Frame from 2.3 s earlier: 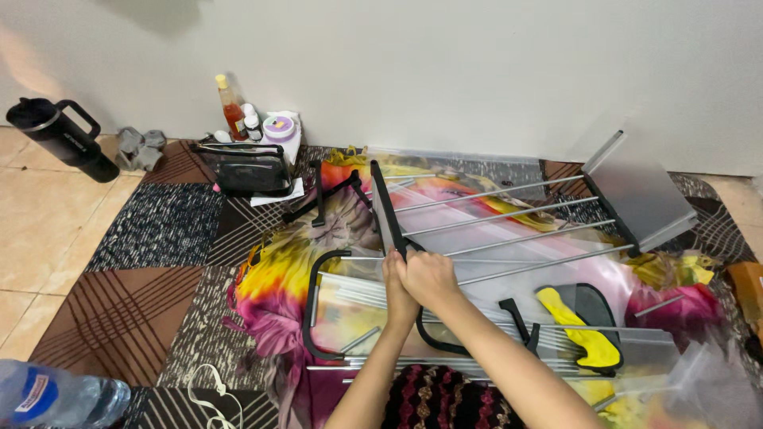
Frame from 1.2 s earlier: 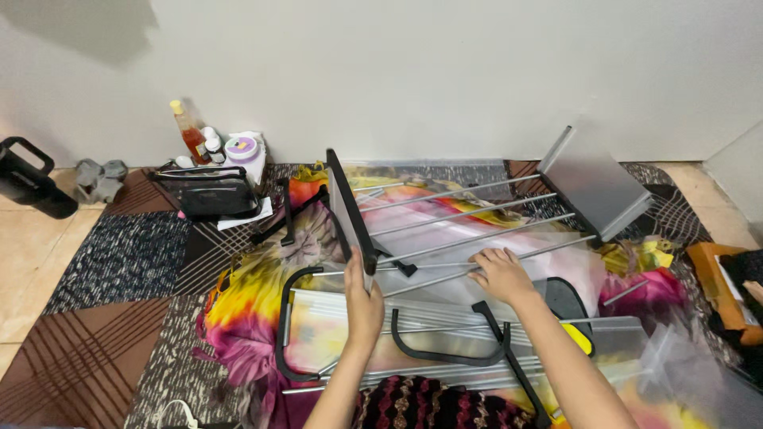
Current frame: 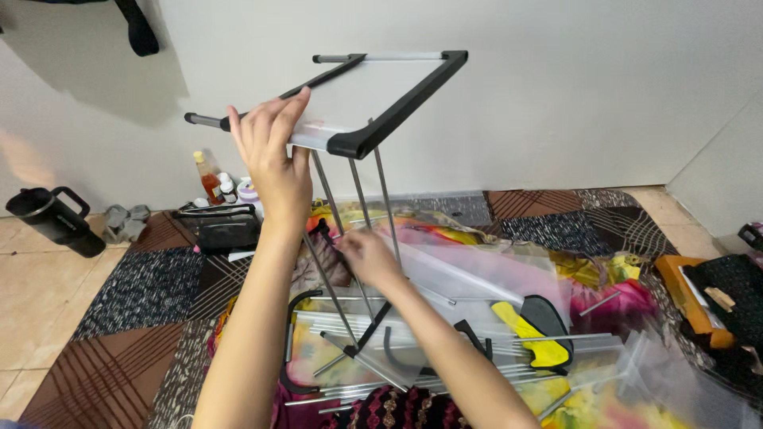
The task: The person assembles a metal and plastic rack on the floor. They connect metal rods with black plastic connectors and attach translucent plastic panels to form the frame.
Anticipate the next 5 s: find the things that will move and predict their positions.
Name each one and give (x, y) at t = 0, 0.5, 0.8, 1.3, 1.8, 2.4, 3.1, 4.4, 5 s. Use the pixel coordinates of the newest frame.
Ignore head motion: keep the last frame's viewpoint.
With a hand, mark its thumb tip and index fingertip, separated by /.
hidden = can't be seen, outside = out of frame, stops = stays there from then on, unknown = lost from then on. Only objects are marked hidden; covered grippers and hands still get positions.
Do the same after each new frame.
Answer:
metal rack frame with translucent side panels: (352, 197) (388, 198) (413, 196) (419, 196) (414, 197) (416, 205) (421, 244) (451, 279) (440, 269)
left hand: (299, 132)/(307, 90) (474, 276)/(460, 248) (448, 173)/(428, 137) (458, 167)/(465, 146) (445, 166)/(453, 143) (497, 216)/(475, 190) (279, 62)/(286, 65) (271, 95)/(311, 114) (289, 76)/(326, 89)
right hand: (343, 246)/(342, 243) (506, 123)/(497, 145) (538, 124)/(532, 129) (564, 97)/(487, 107) (525, 119)/(469, 113) (540, 76)/(529, 96) (514, 96)/(502, 94) (557, 53)/(499, 46) (538, 67)/(484, 81)

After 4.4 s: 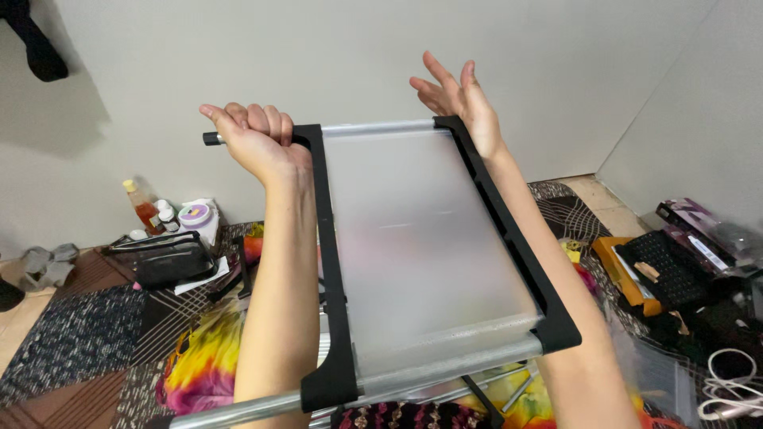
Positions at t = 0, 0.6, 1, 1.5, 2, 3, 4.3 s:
metal rack frame with translucent side panels: (405, 286) (394, 278) (379, 274) (276, 225) (342, 254) (299, 292) (293, 306)
left hand: (196, 115)/(243, 132) (215, 94)/(258, 106) (358, 347)/(311, 313) (219, 241)/(205, 218) (255, 277)/(246, 263) (259, 337)/(258, 329) (330, 339)/(319, 319)
right hand: (476, 66)/(427, 58) (464, 78)/(417, 92) (438, 96)/(412, 111) (456, 203)/(484, 184) (572, 248)/(565, 237) (444, 259)/(444, 260) (362, 331)/(363, 312)

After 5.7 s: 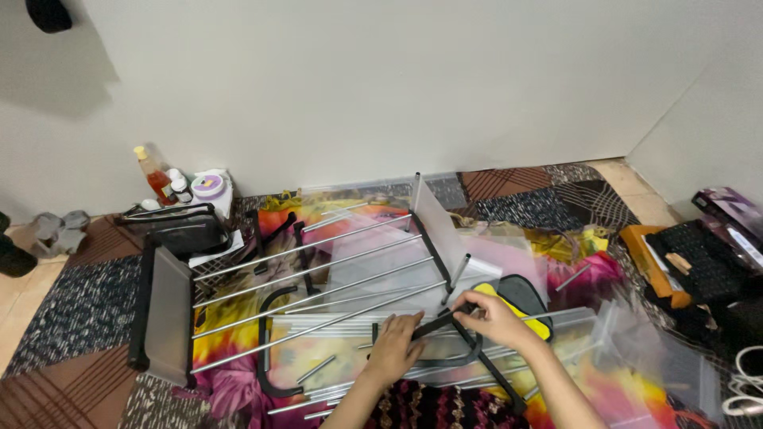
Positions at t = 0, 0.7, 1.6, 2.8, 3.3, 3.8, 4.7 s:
metal rack frame with translucent side panels: (312, 286) (312, 286) (316, 306) (318, 323) (317, 326) (329, 316) (332, 321)
black plastic connector bar: (439, 322) (437, 254) (457, 198) (452, 218) (455, 221) (459, 208) (482, 228)
left hand: (422, 340)/(420, 313) (455, 285)/(459, 280) (394, 336)/(389, 332) (390, 326)/(388, 319) (389, 328)/(388, 320) (395, 314)/(396, 307) (403, 320)/(399, 297)
right hand: (458, 318)/(456, 309) (466, 301)/(458, 286) (462, 216)/(467, 212) (452, 228)/(455, 215) (457, 231)/(456, 210) (460, 217)/(462, 195) (509, 263)/(519, 258)

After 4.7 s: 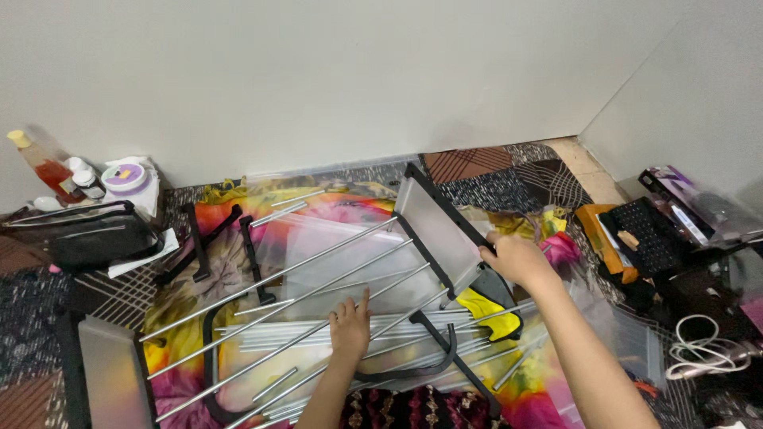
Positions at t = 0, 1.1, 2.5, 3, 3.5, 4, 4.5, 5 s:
metal rack frame with translucent side panels: (292, 319) (297, 304) (318, 287) stops
black plastic connector bar: (453, 214) (462, 212) (415, 241) (427, 259) stops
black plastic connector bar: (457, 362) (457, 362) (457, 362) (452, 342) (481, 344) (503, 373) stops
yellow and grey cloth: (491, 304) (491, 304) (491, 304) (491, 304) (491, 304) (495, 295) (486, 294) (526, 247)
long silver metal rod: hidden hidden (467, 320) (467, 320) (467, 320) (467, 320) (478, 324) (536, 313)
left hand: (370, 312)/(365, 287) (378, 307)/(374, 276) (372, 316)/(370, 274) (386, 341)/(392, 311) (373, 355)/(376, 341) (396, 359)/(397, 348) (403, 363)/(405, 351) (451, 336)/(441, 333)
right hand: (482, 252)/(491, 246) (475, 241)/(490, 239) (418, 269)/(429, 255) (443, 328)/(440, 318) (464, 338)/(459, 311) (486, 305)/(490, 290) (491, 293)/(496, 288) (544, 215)/(540, 223)

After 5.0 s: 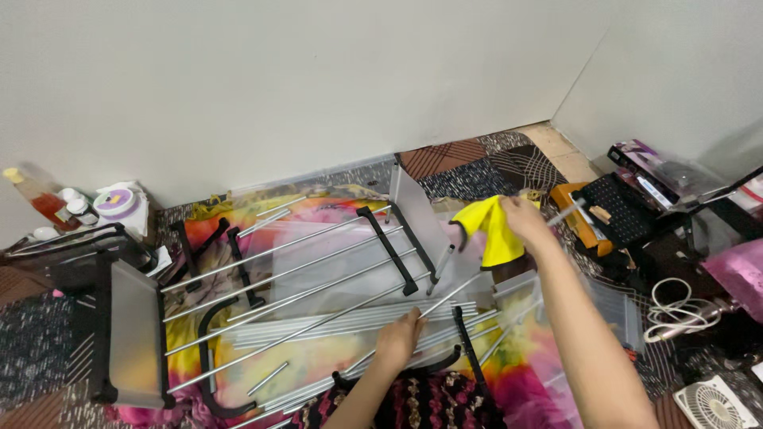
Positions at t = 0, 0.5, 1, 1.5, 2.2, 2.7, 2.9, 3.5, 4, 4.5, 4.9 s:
yellow and grey cloth: (489, 230) (447, 153) (402, 104) (310, 244) (374, 124) (336, 238) (349, 240) (334, 293) (348, 243) (315, 234) (284, 275)
long silver metal rod: (465, 284) (398, 250) (342, 244) (278, 213) (390, 229) (347, 177) (374, 172) (254, 154) (216, 132) (267, 276) (248, 246)
left hand: (424, 321)/(415, 319) (376, 327)/(374, 335) (348, 365)/(350, 365) (330, 338)/(341, 349) (350, 357)/(360, 375) (352, 275)/(364, 301) (356, 277)/(368, 291) (273, 154)/(296, 171) (254, 217)/(261, 198) (293, 341)/(291, 328) (287, 309)/(283, 302)
right hand: (503, 198)/(503, 205) (436, 152)/(453, 145) (457, 72)/(433, 60) (339, 186)/(322, 196) (435, 55)/(400, 64) (365, 182)/(347, 190) (381, 195)/(369, 195) (355, 252)/(341, 276) (393, 217)/(371, 207) (357, 173)/(341, 198) (323, 228)/(310, 251)

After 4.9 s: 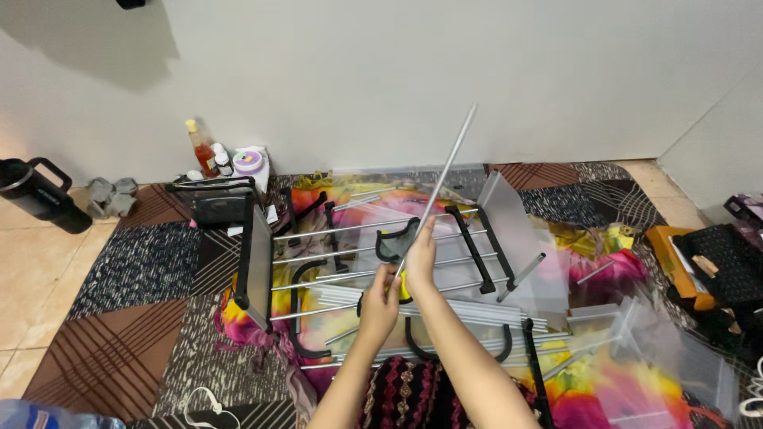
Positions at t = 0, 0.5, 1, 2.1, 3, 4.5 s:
metal rack frame with translucent side panels: (376, 260) (376, 260) (376, 260) (388, 268) (392, 263) (409, 249)
yellow and grey cloth: (396, 253) (441, 331) (435, 330) stops
long silver metal rod: (432, 203) (367, 298) (367, 322) (401, 291) (422, 277) (407, 269)
left hand: (399, 280)/(396, 273) (366, 303)/(368, 293) (389, 323)/(389, 303) (245, 283)/(245, 268) (241, 279)/(255, 257) (446, 264)/(448, 247)
right hand: (437, 219)/(418, 238) (429, 291)/(435, 290) (322, 325)/(314, 309) (315, 295)/(325, 289) (311, 292)/(323, 282) (607, 257)/(598, 258)

